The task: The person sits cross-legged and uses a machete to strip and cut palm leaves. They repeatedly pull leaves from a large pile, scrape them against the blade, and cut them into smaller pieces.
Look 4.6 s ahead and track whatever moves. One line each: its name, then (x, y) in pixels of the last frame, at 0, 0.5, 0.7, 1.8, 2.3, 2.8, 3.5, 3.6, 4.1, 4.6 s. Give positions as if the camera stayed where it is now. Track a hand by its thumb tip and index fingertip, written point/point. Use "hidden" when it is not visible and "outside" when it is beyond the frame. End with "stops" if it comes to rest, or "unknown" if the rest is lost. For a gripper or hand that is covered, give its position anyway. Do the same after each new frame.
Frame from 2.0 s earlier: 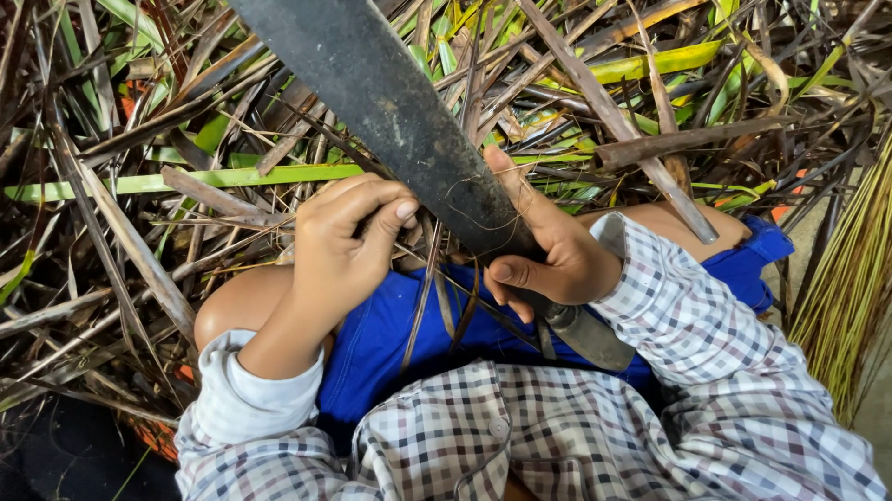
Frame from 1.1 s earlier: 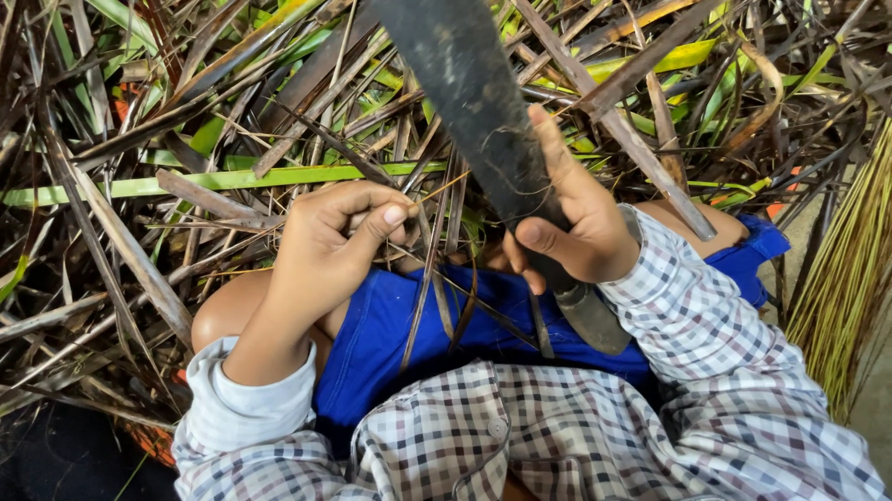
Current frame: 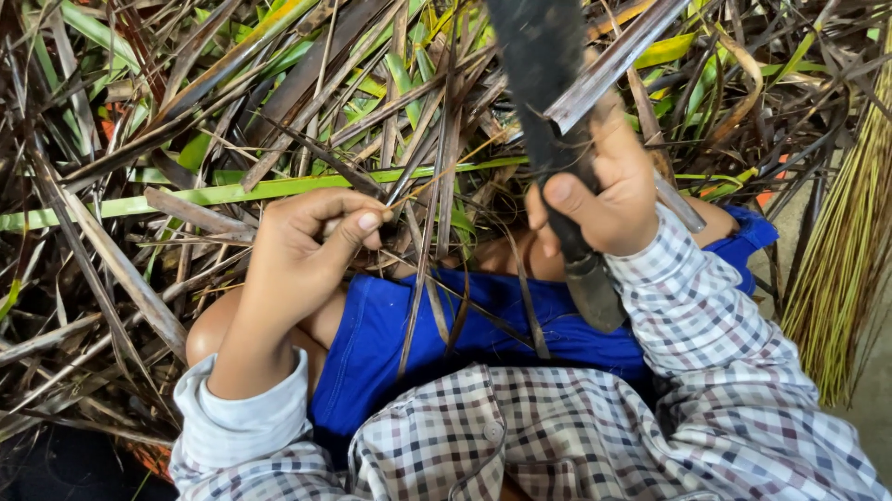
machete: (551, 97) (610, 86) (511, 111) (399, 164) (423, 147) (441, 143) (457, 141) (447, 147) (435, 151) (406, 164)
dry brown palm leaf: (613, 63) (629, 70) (592, 20) (559, 48) (549, 48) (558, 49) (571, 61) (569, 77) (574, 93) (540, 88)
left hand: (374, 214)/(387, 215) (365, 205)/(374, 210) (367, 196)/(383, 200) (387, 210)/(387, 200) (384, 203)/(380, 204) (386, 208)/(382, 205) (405, 212)/(399, 190) (397, 206)/(397, 195) (375, 204)/(389, 200) (383, 202)/(396, 209)
right hand: (551, 182)/(575, 75) (594, 168)/(641, 47) (519, 216)/(550, 80) (468, 262)/(442, 159) (477, 246)/(457, 139) (487, 239)/(472, 131) (496, 240)/(491, 121) (495, 248)/(489, 129) (488, 257)/(489, 137) (471, 264)/(456, 154)

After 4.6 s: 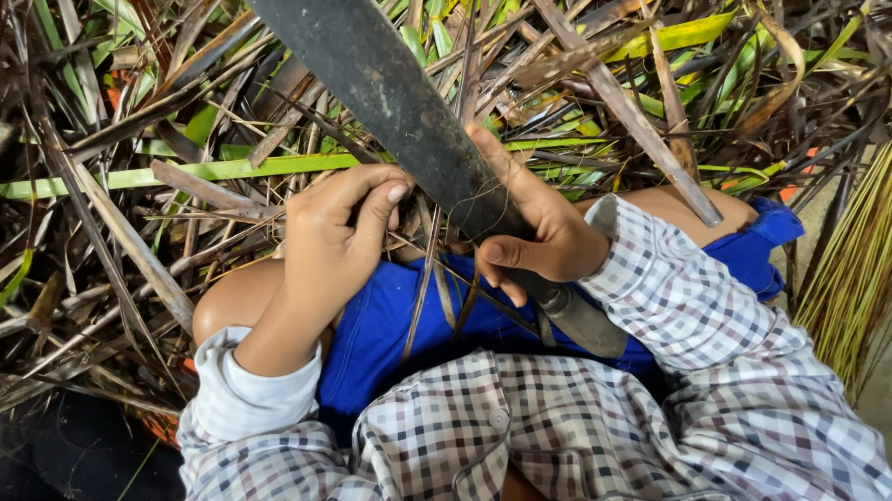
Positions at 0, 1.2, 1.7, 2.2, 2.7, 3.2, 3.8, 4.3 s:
machete: (421, 139) (458, 125) (451, 116) (450, 128) (459, 120) (499, 89) (435, 132) (442, 120)
dry brown palm leaf: (571, 60) (541, 45) (538, 47) (555, 43) (542, 37) (513, 35) (510, 55) (486, 47)
left hand: (396, 180)/(409, 187) (394, 183)/(387, 169) (393, 187)/(390, 174) (376, 187)/(383, 179) (375, 194)/(388, 187) (367, 196)/(380, 202) (363, 178)/(377, 188) (369, 183)/(382, 189)
right hand: (486, 249)/(475, 131) (501, 223)/(483, 107) (515, 212)/(475, 110) (493, 216)/(481, 106) (492, 205)/(490, 94) (522, 169)/(519, 60) (500, 213)/(467, 110) (502, 194)/(476, 99)

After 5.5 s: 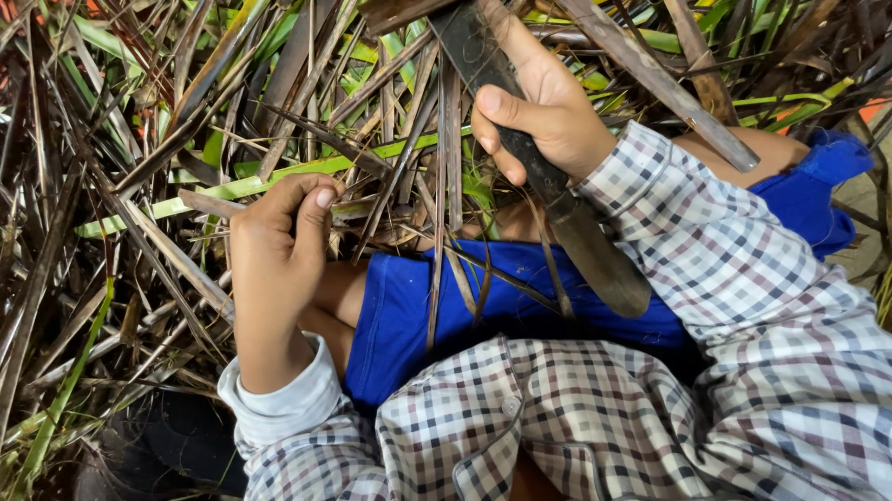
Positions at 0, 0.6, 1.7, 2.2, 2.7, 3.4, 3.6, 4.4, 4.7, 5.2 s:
machete: (468, 49) (530, 32) (483, 64) (451, 31) (451, 31) (451, 31) (451, 31) (420, 31) (416, 32) (398, 26)
dry brown palm leaf: (407, 11) (457, 36) (374, 90) hidden hidden hidden hidden hidden hidden hidden
left hand: (324, 188)/(337, 186) (322, 187)/(335, 186) (302, 168)/(318, 156) outside (343, 324)/(340, 274) (508, 284)/(489, 235) (382, 219)/(371, 240) outside outside outside
right hand: (480, 100)/outside (531, 35)/outside (495, 120)/(496, 115) (431, 276)/(408, 265) outside outside outside (410, 54)/(449, 7) (406, 39)/outside (388, 32)/outside

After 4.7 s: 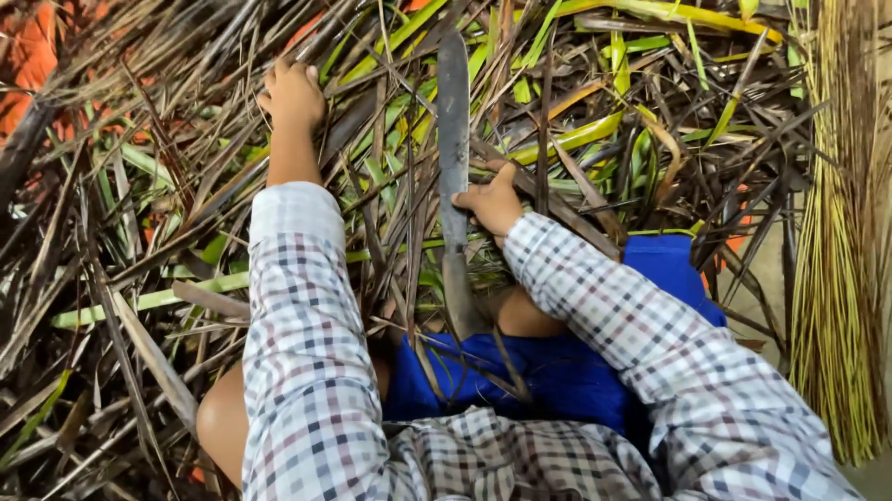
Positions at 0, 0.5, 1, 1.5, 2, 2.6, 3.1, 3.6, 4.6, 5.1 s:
machete: (454, 188) (441, 183) (455, 172) (477, 190) (464, 187) (427, 234) (405, 233) (380, 247) (389, 243) (380, 247)
long brown palm leaf: hidden hidden hidden outside (382, 84) (472, 103) (572, 151) (531, 178) (493, 187) (448, 178)
left hand: (308, 67)/(307, 69) (312, 47)/(306, 42) (343, 191)/(320, 171) (292, 13)/(281, 20) (325, 193)/(311, 172) (382, 225)/(387, 210) (403, 264)/(391, 234) (392, 275)/(393, 267) (390, 272)/(387, 276) (387, 259)/(394, 259)
right hand: (454, 195)/(482, 169) (441, 190)/(451, 167) (456, 180)/(470, 148) (468, 205)/(475, 179) (467, 196)/(477, 175) (435, 246)/(445, 203) (429, 273)/(411, 216) (410, 303)/(394, 230) (418, 295)/(399, 231) (411, 302)/(394, 243)

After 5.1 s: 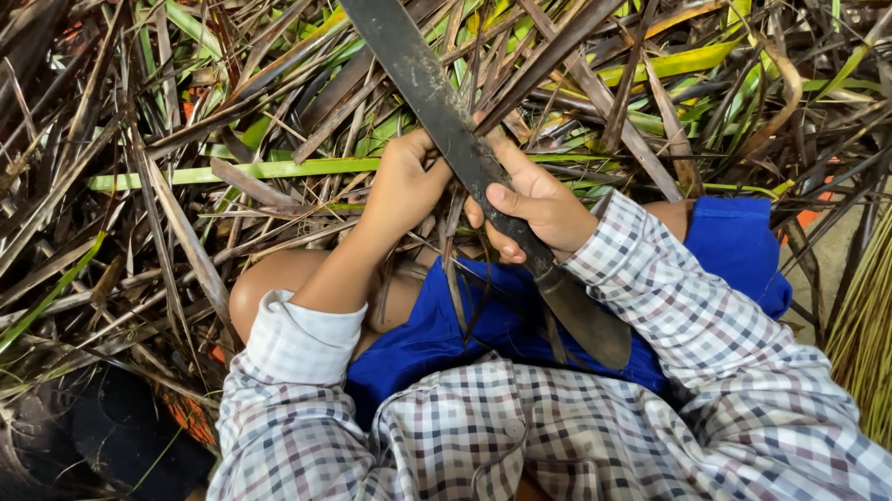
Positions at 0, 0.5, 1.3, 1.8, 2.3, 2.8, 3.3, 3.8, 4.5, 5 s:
machete: (453, 132) (450, 151) (481, 126) (509, 115) (541, 105) (560, 102) (578, 92) (661, 60) (561, 82) (580, 85)
long brown palm leaf: (560, 47) (578, 59) (576, 54) (575, 57) (578, 64) (576, 76) (565, 81) (585, 48) (617, 26) (630, 23)
left hand: (466, 140)/(472, 142) (466, 158)/(470, 169) (458, 157)/(468, 155) (461, 164)/(461, 181) (452, 168)/(456, 178) (434, 179)/(444, 176) (393, 183)/(400, 171) (354, 176)/(366, 158) (404, 153)/(419, 139) (396, 166)/(410, 155)
right hand: (488, 189)/(476, 124) (477, 211)/(472, 134) (497, 180)/(491, 110) (515, 157)/(511, 92) (541, 140)/(534, 77) (560, 132)/(550, 72) (571, 114)/(577, 48) (655, 75)/(686, 2) (568, 152)/(594, 51) (586, 146)/(612, 48)

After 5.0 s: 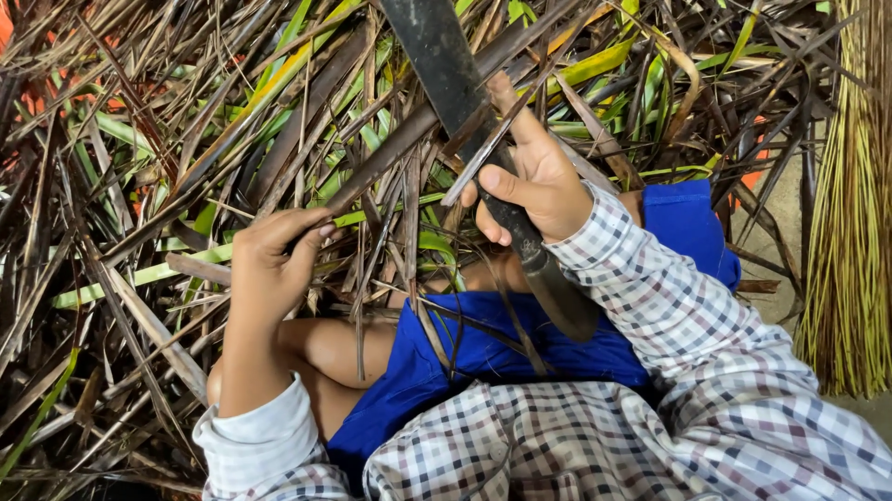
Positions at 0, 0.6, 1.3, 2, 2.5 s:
machete: (468, 118) (525, 99) (541, 96) (593, 75) (541, 79)
long brown palm leaf: (499, 53) (483, 78) (474, 96) (454, 66) (380, 88)
left hand: (323, 227)/(333, 213) (304, 252)/(315, 235) (264, 261)/(273, 246) (155, 203)/(158, 198) (96, 208)/(102, 199)
right hand: (486, 174)/(493, 76) (529, 146)/(546, 48) (538, 146)/(564, 39) (586, 99)/(632, 0) (538, 119)/(571, 23)

